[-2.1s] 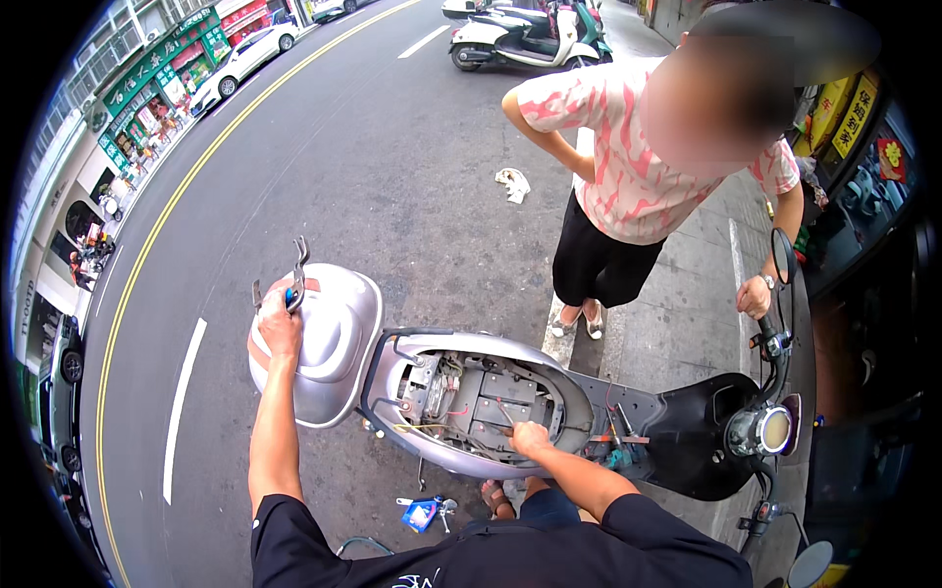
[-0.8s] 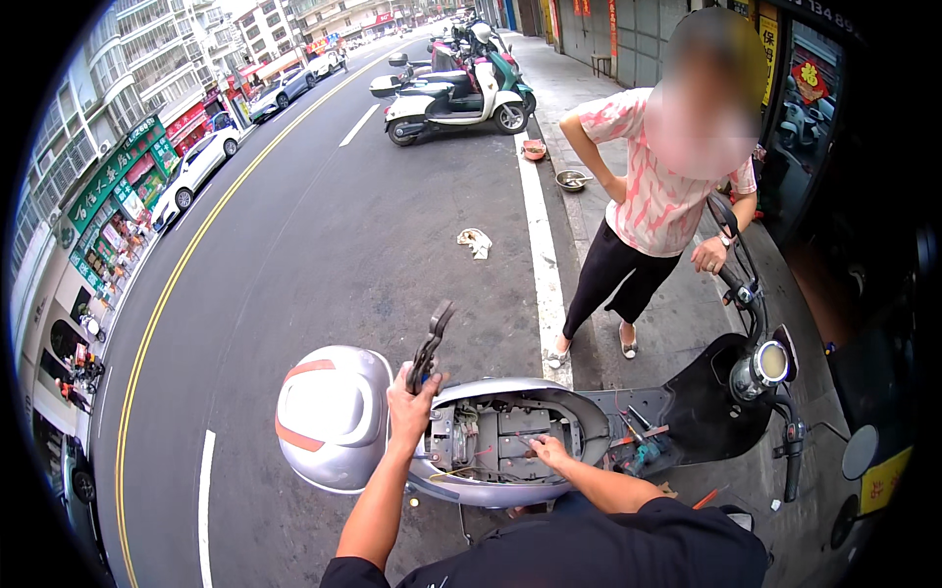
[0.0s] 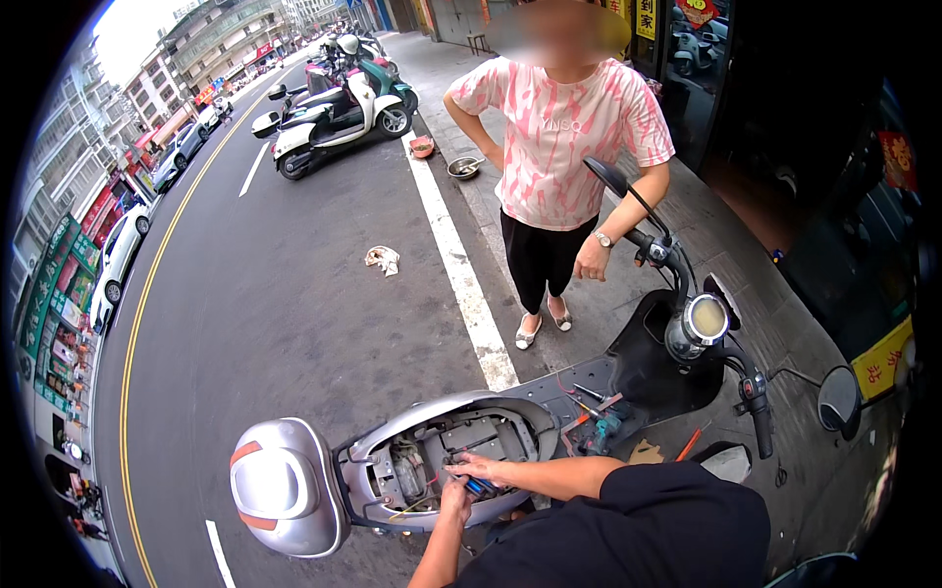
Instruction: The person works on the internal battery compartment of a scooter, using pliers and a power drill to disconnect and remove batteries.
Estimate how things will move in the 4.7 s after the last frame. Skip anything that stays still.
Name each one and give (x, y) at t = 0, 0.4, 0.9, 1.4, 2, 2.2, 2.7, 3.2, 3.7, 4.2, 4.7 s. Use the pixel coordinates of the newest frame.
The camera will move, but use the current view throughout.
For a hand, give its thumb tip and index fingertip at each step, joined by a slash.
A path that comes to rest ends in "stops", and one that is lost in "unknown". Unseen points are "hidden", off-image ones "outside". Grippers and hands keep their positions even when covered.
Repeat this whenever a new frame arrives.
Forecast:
blue-handled pliers: (471, 482) (476, 481) (493, 461) (614, 409) (578, 418) (586, 403) (484, 451) (486, 456) (481, 466) stops
left hand: (465, 472)/(466, 465) (459, 483)/(459, 479) (456, 478)/(450, 476) (450, 483)/(448, 485) (456, 485)/(451, 484) (458, 487)/(450, 486) (470, 482)/(461, 480) (468, 487)/(458, 482) (468, 486)/(459, 483) (469, 483)/(461, 481) (473, 484)/(468, 483)
right hand: (446, 468)/(452, 460) (450, 472)/(456, 462) (473, 445)/(476, 446) (601, 388)/(606, 397) (570, 415)/(578, 412) (583, 410)/(586, 409) (501, 450)/(494, 443) (491, 462)/(492, 457) (484, 472)/(485, 463) stops

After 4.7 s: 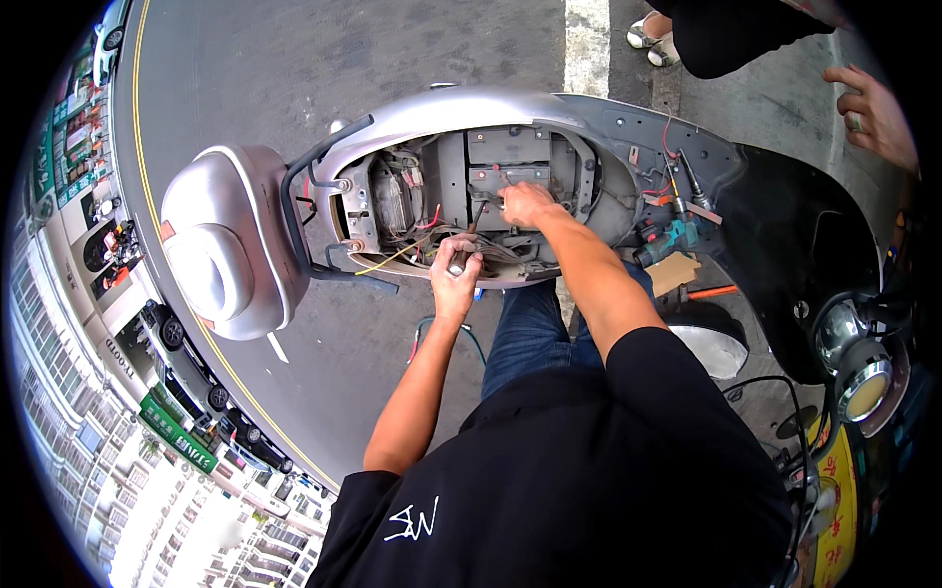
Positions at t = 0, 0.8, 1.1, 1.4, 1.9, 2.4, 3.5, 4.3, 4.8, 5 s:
blue-handled pliers: (497, 201) (517, 209) (548, 217) (592, 313) (622, 410) (576, 389) (626, 335) (517, 159) (519, 143) (520, 140)
long wooden-handled screwdriver: (467, 243) (402, 291) (399, 289) (398, 286) (415, 311) (523, 347) (416, 242) (441, 228) stops
grey-green scooter battery: (508, 178) (519, 190) (535, 210) (560, 270) (602, 377) (579, 372) (568, 350) stops
left hand: (478, 256)/(472, 251) (418, 312)/(410, 308) (410, 310)/(404, 304) (409, 301)/(405, 293) (410, 327)/(406, 318) (501, 380)/(496, 371) (418, 272)/(415, 268) (462, 276)/(457, 268) (460, 270)/(456, 263) (459, 266)/(456, 262)
right hand: (507, 209)/(502, 200) (529, 223)/(534, 198) (544, 243)/(560, 210) (580, 309)/(587, 311) (609, 407)/(609, 409) (578, 381)/(577, 380) (622, 343)/(617, 333) (516, 168)/(525, 152) (519, 154)/(527, 140) (520, 152)/(527, 137)

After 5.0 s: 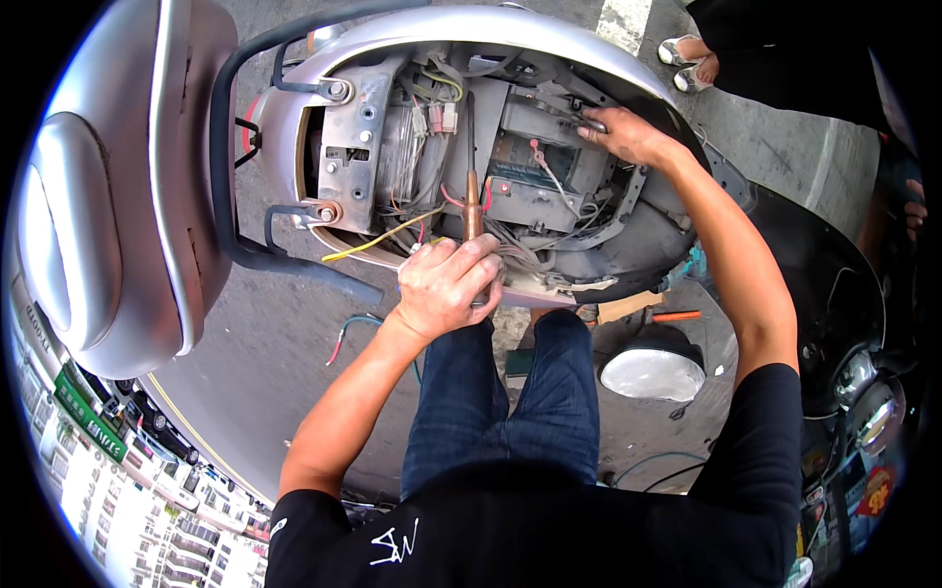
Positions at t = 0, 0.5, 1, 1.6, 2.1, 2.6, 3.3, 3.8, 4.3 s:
blue-handled pliers: (577, 118) (558, 143) (551, 179) (542, 184) (544, 181) (599, 165) (565, 151) (556, 175) (542, 182)
grey-green scooter battery: (545, 118) (548, 129) (545, 142) (545, 140) (544, 142) (550, 149) (540, 142) (546, 141) (550, 146)
right hand: (579, 132)/(582, 116) (558, 161)/(569, 142) (551, 193)/(556, 176) (543, 203)/(550, 183) (547, 197)/(550, 176) (612, 188)/(617, 169) (587, 165)/(570, 150) (572, 190)/(565, 164) (560, 190)/(556, 176)

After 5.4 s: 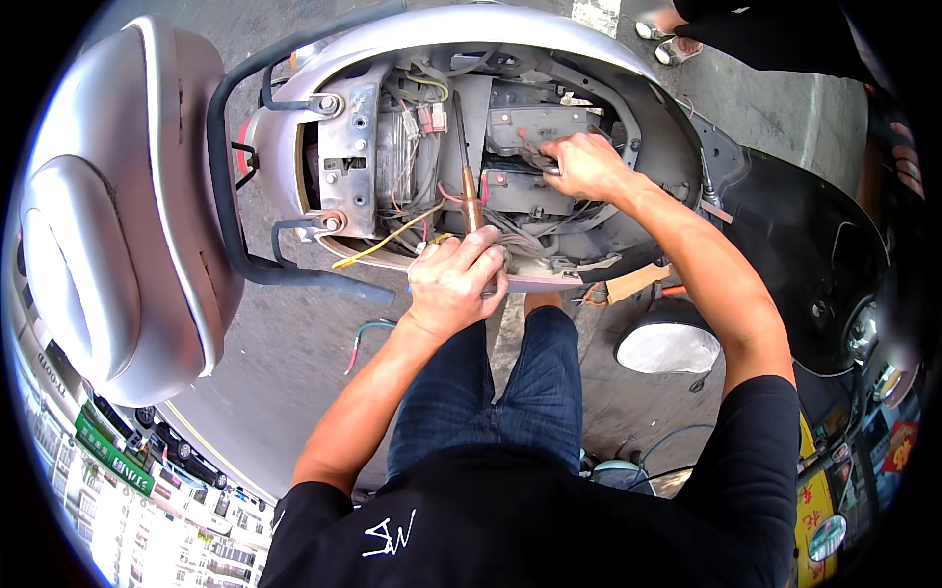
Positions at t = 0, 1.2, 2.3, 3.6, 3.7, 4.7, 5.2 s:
blue-handled pliers: (539, 159) (649, 456) (511, 366) (526, 180) (522, 181) (567, 128) (629, 117)
long wooden-handled screwdriver: (469, 191) (461, 197) (479, 222) (569, 280) (563, 276) (598, 309) (626, 195)
grey-green scooter battery: (539, 129) (648, 357) (526, 345) hidden hidden hidden hidden
left hand: (494, 264)/(495, 255) (484, 248)/(479, 239) (488, 227)/(482, 213) (578, 297)/(582, 280) (577, 295)/(581, 278) (609, 320)/(612, 308) (679, 220)/(650, 193)
right hand: (549, 175)/(547, 154) (626, 484)/(633, 486) (510, 363)/(505, 365) (540, 196)/(550, 185) (539, 196)/(549, 186) (568, 140)/(584, 141) (617, 121)/(621, 132)

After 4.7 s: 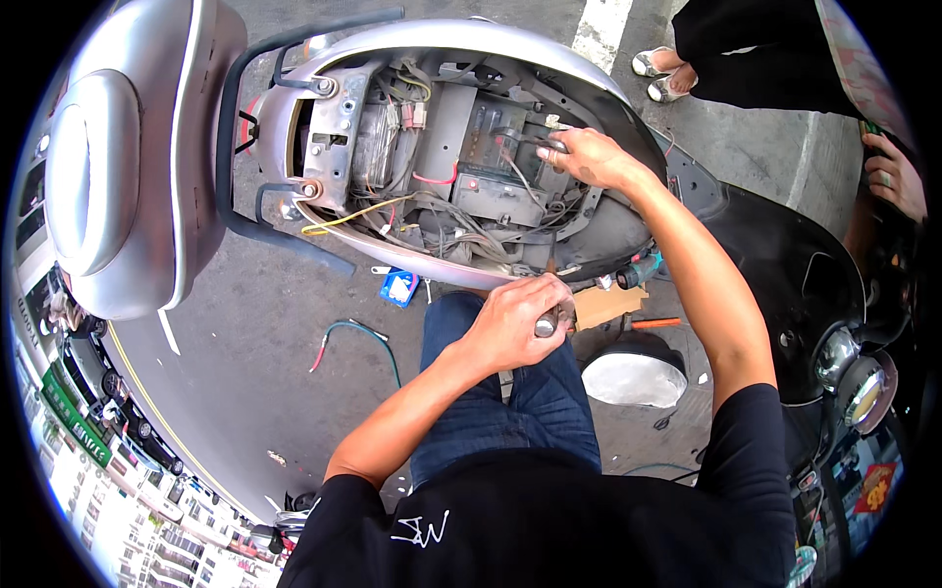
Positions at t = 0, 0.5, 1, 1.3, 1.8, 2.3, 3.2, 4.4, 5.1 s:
blue-handled pliers: (542, 143) (601, 137) (618, 150) (586, 149) (499, 192) (505, 202) (489, 211) (624, 218) (564, 415)
long wooden-handled screwdriver: (549, 309) (575, 188) (447, 212) (447, 233) (454, 235) (455, 235) (425, 247) (470, 254) hidden
grey-green scooter battery: (499, 198) (499, 198) (499, 198) (499, 198) (475, 202) (475, 202) (504, 182) (511, 148) (561, 397)
left hand: (560, 321)/(562, 308) (624, 212)/(599, 189) (535, 215)/(535, 189) (536, 251)/(525, 235) (537, 264)/(532, 246) (538, 264)/(540, 236) (552, 290)/(531, 255) (563, 281)/(535, 269) (510, 234)/(515, 223)
right hand: (541, 152)/(557, 156) (589, 138)/(593, 151) (609, 154)/(607, 167) (586, 165)/(589, 165) (510, 206)/(516, 194) (501, 209)/(513, 197) (488, 220)/(504, 209) (619, 257)/(636, 261) (566, 407)/(555, 413)

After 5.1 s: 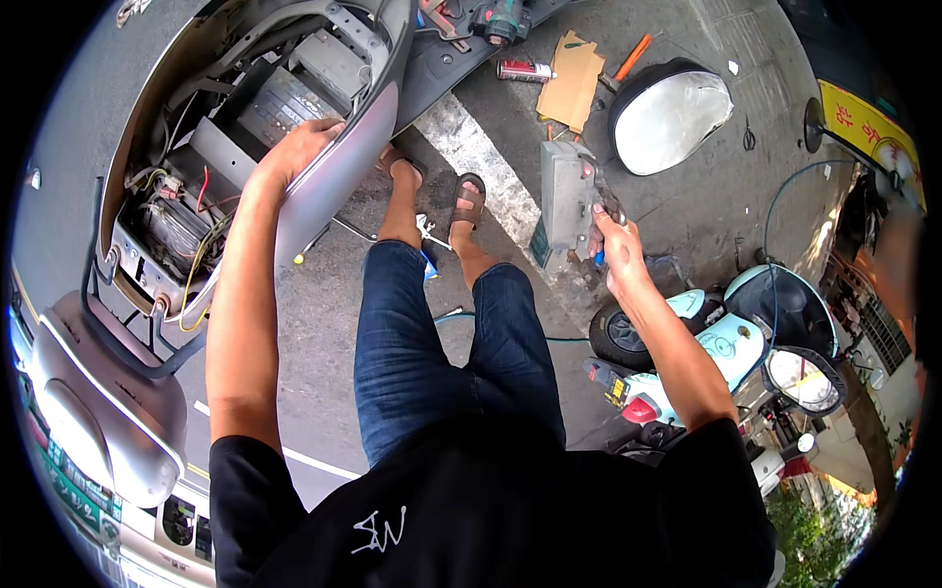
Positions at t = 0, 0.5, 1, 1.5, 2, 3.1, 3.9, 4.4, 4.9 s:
blue-handled pliers: (606, 210) (547, 251) (603, 98) (316, 48) (350, 56) (311, 62) (262, 104) (294, 85) (291, 85)
long wooden-handled screwdriver: hidden hidden (263, 235) (317, 206) (325, 216) (336, 212) (324, 222) (307, 227) (302, 220)
grey-green scooter battery: (568, 196) (537, 222) (498, 216) hidden hidden hidden hidden hidden hidden
grey-green scooter battery: (333, 66) (333, 66) (333, 66) (333, 66) (333, 66) (300, 84) (255, 114) (269, 113) (258, 109)
grey battery cable with red tip: hidden hidden (360, 96) (359, 103) (359, 109) (365, 106) (361, 105) (358, 104) (315, 144)
left hand: (338, 139)/(345, 126) (335, 158)/(331, 142) (379, 125)/(362, 133) (392, 123)/(376, 133) (393, 130)/(378, 137) (390, 129)/(386, 134) (388, 135)/(391, 137) (387, 126)/(378, 137) (381, 126)/(365, 120)
right hand: (597, 201)/(596, 218) (551, 240)/(546, 241) (605, 113)/(600, 123) (294, 46)/(319, 57) (333, 50)/(356, 59) (297, 69)/(309, 75) (249, 126)/(276, 111) (266, 91)/(295, 98) (294, 85)/(322, 91)

